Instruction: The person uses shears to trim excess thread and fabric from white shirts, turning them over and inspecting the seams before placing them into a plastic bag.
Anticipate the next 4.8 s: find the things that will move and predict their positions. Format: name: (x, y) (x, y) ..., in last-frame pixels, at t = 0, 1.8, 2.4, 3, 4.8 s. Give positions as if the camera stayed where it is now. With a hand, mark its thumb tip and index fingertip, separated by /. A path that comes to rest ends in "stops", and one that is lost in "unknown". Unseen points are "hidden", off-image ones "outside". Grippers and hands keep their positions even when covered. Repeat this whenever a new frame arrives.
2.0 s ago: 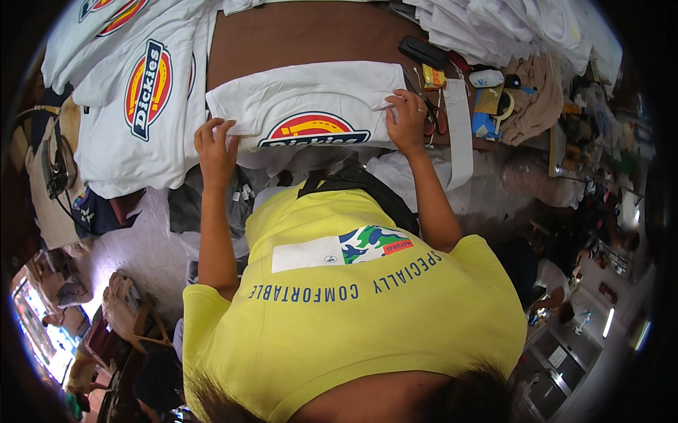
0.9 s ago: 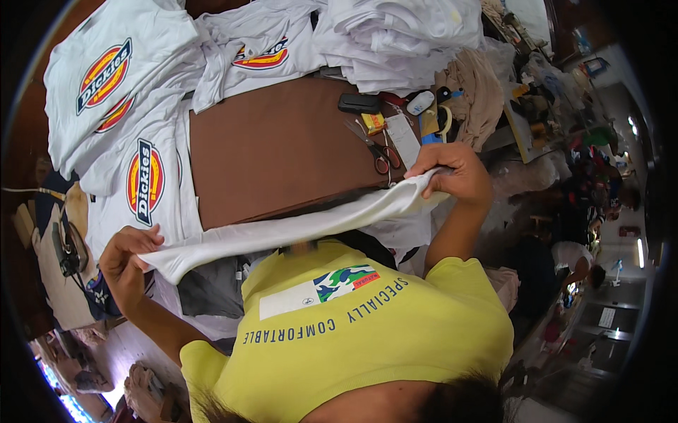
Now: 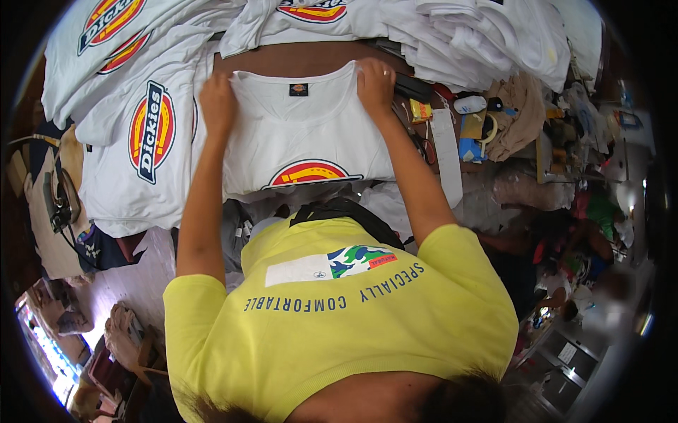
white Dickies tank top: (302, 148) (304, 164) (301, 154) (298, 152) (299, 368)
left hand: (230, 81)/(227, 74) (197, 203)/(187, 203) (243, 116)/(232, 95) (238, 77)/(223, 77) (202, 360)/(202, 350)
right hand: (354, 73)/(356, 64) (403, 181)/(408, 176) (356, 144)/(364, 121) (347, 92)/(355, 70) (496, 289)/(502, 272)

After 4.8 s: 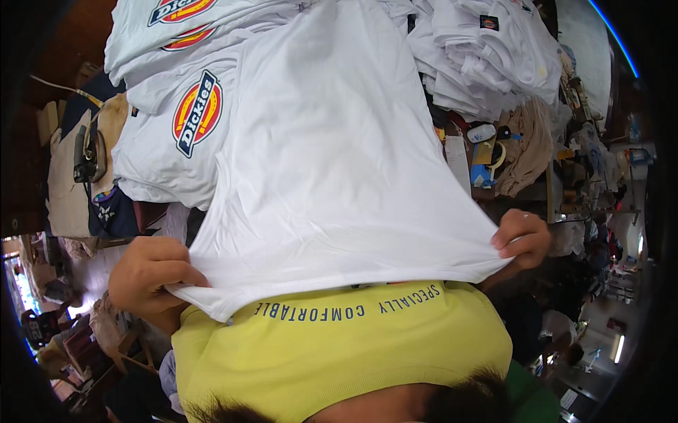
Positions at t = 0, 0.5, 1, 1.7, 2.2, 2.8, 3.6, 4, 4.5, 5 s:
white Dickies tank top: (334, 169) (331, 109) (317, 100) outside (359, 12) (355, 22) (346, 29) stops
bunch of gray garments: (230, 231) (230, 231) (230, 231) (230, 231) (230, 231) (230, 231) (230, 231) (230, 231) (236, 222) (237, 245)
left hand: (196, 293)/(202, 279) (215, 88)/(238, 95) (210, 126)/(204, 97) unknown
right hand: (502, 273)/(507, 252) (438, 84)/(420, 91) (451, 113)/(450, 91) unknown

